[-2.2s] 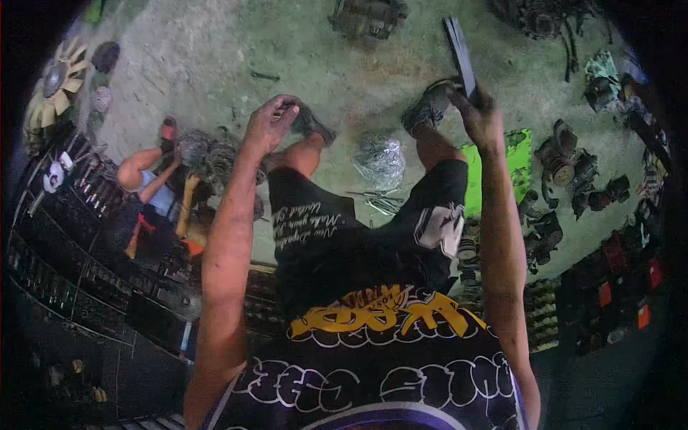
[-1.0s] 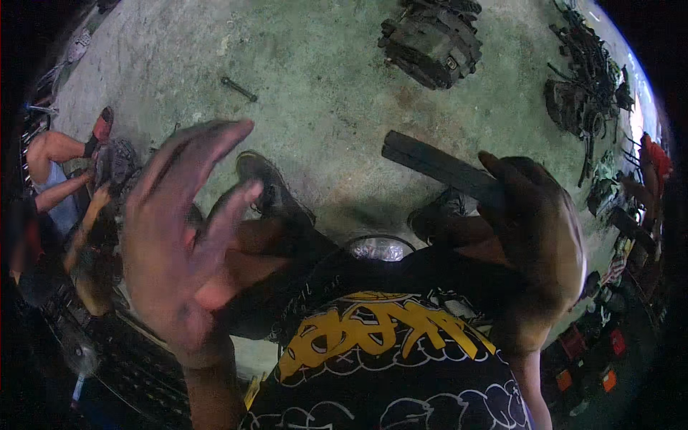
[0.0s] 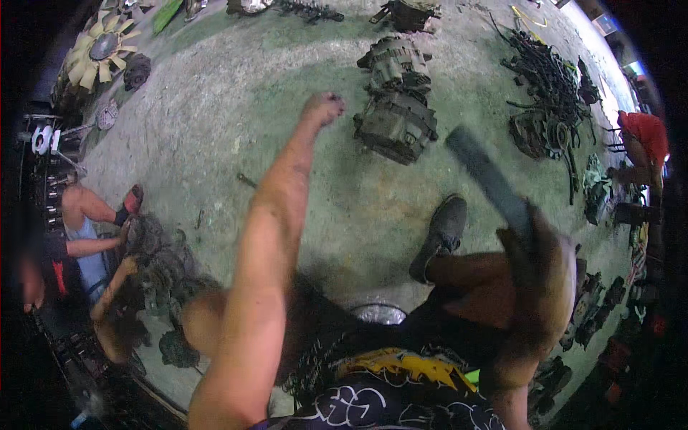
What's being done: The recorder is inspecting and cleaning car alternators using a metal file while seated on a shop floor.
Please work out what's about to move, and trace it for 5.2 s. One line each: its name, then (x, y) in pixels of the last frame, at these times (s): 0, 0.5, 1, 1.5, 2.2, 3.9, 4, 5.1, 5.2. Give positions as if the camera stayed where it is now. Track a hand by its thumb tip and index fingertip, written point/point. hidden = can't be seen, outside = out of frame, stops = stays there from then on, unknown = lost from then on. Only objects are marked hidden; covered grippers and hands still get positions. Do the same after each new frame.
long dark flat metal file: (497, 188) (455, 208) (443, 220) (467, 210) (454, 211) (376, 180) (378, 183) (393, 165) (407, 154)
dark grimy alternator with pulley: (396, 126) (406, 132) (388, 135) (402, 137) (363, 182) (349, 195) stops
left hand: (344, 100)/(339, 103) (376, 122)/(374, 127) (360, 148)/(361, 148) (374, 136)/(380, 149) (337, 193)/(350, 196) (304, 301)/(303, 276) (303, 299)/(303, 275) (308, 304)/(309, 275) (310, 303)/(312, 274)
right hand: (515, 240)/(528, 207) (491, 243)/(490, 196) (482, 257)/(483, 210) (498, 251)/(498, 206) (490, 246)/(489, 207) (384, 198)/(386, 182) (385, 200)/(388, 184) (396, 171)/(406, 162) (408, 162)/(415, 154)

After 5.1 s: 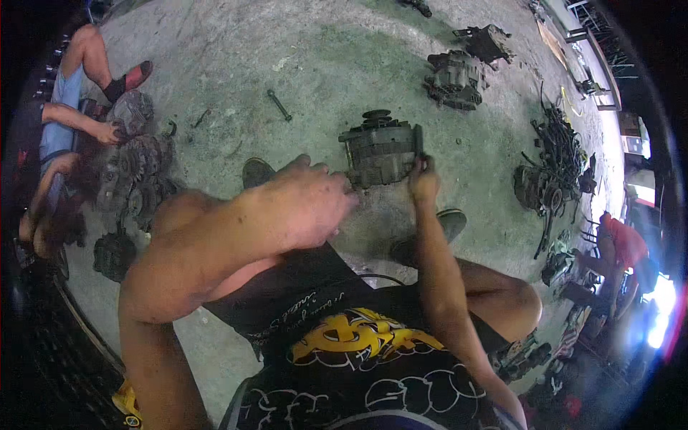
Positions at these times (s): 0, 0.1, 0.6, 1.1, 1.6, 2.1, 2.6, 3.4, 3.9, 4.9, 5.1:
long dark flat metal file: (418, 147) (432, 145) (418, 151) (417, 147) (414, 134) (409, 148) (406, 148) (401, 136) (405, 145) (383, 139) (393, 161)
right hand: (420, 153)/(428, 150) (431, 151)/(437, 149) (419, 154)/(425, 150) (411, 158)/(419, 153) (411, 148)/(417, 144) (407, 155)/(414, 152) (408, 157)/(415, 151) (396, 155)/(406, 146) (408, 162)/(415, 154) (390, 166)/(392, 146) (395, 179)/(399, 160)

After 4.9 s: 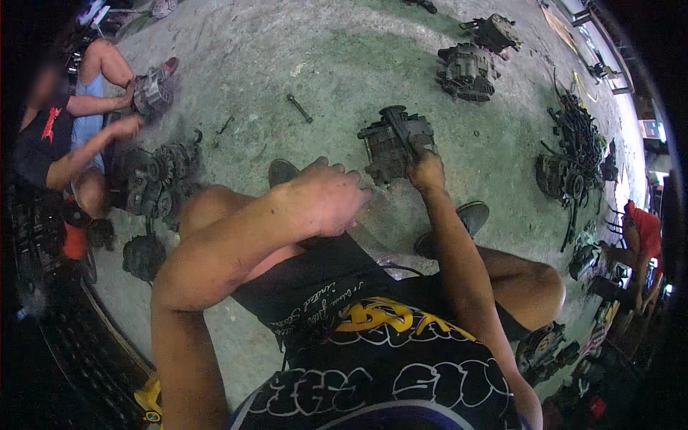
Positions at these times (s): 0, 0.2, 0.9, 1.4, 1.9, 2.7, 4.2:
long dark flat metal file: (402, 134) (413, 154) (396, 130) (404, 119) (413, 110) (409, 143) (432, 151)
right hand: (410, 160)/(411, 140) (416, 172)/(418, 153) (404, 148)/(407, 133) (410, 142)/(413, 126) (420, 142)/(420, 123) (430, 160)/(431, 151) (437, 171)/(440, 158)

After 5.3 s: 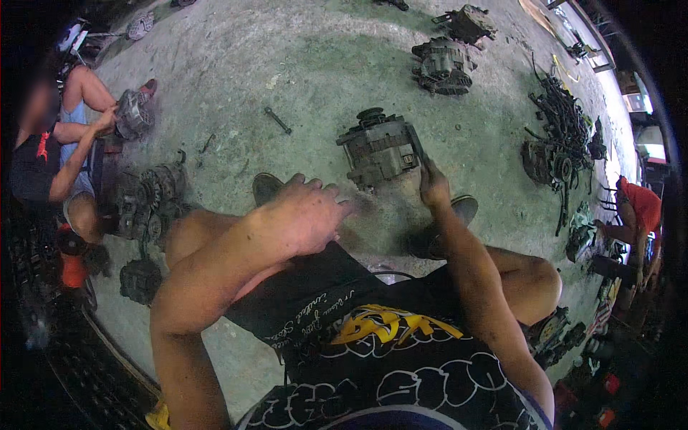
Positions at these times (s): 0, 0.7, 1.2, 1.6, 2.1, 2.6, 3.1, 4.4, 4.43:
long dark flat metal file: (417, 148) (414, 149) (418, 158) (413, 146) (427, 145) (423, 142) (421, 138) (383, 147) (385, 143)
right hand: (424, 168)/(427, 157) (416, 171)/(421, 162) (420, 175)/(425, 163) (430, 161)/(431, 149) (437, 146)/(450, 148) (438, 138)/(450, 137) (430, 138)/(445, 137) (381, 184)/(381, 160) (383, 187)/(381, 165)

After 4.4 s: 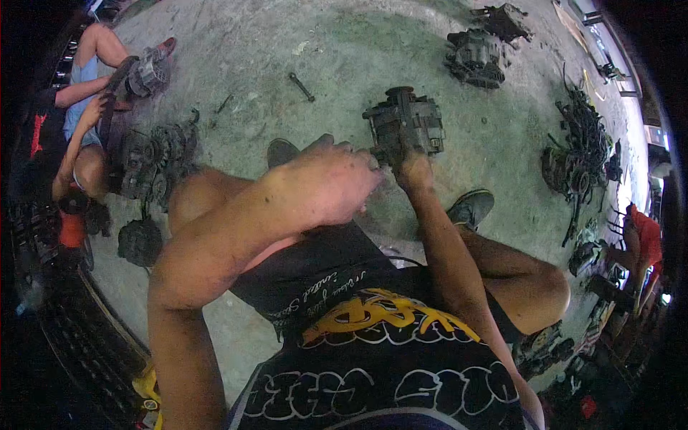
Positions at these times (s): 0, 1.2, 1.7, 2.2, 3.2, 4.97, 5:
long dark flat metal file: (405, 124) (403, 129) (401, 137) (402, 122) (407, 155) (418, 177) (415, 177)
left hand: (352, 210)/(365, 182) (352, 209)/(364, 180) (344, 197)/(359, 167) (335, 198)/(352, 164) (317, 201)/(338, 168) (318, 196)/(339, 159) (320, 194)/(340, 157)
right hand: (399, 168)/(399, 145) (407, 164)/(407, 140) (403, 164)/(404, 150) (403, 161)/(400, 134) (412, 196)/(412, 161) (411, 183)/(410, 195) (412, 187)/(410, 199)

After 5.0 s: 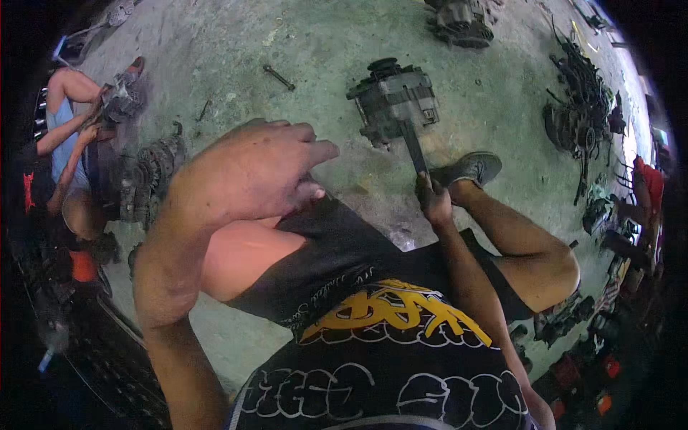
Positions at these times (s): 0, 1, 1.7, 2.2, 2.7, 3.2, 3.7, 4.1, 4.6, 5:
long dark flat metal file: (415, 152) (398, 112) (397, 117) (385, 111) (419, 118) (423, 139) (421, 114) (416, 106) (417, 160) (400, 127)
left hand: (310, 195)/(326, 150) (322, 174)/(335, 134) (324, 177)/(340, 139) (324, 172)/(340, 136) (325, 179)/(342, 145) (315, 185)/(331, 149) (320, 178)/(335, 139) stops
right hand: (413, 163)/(414, 174) (409, 135)/(405, 159) (399, 139)/(397, 160) (392, 132)/(392, 150) (420, 139)/(416, 160) (430, 147)/(427, 173) (431, 131)/(431, 157) (427, 132)/(425, 154) (428, 181)/(428, 196) (409, 150)/(408, 170)

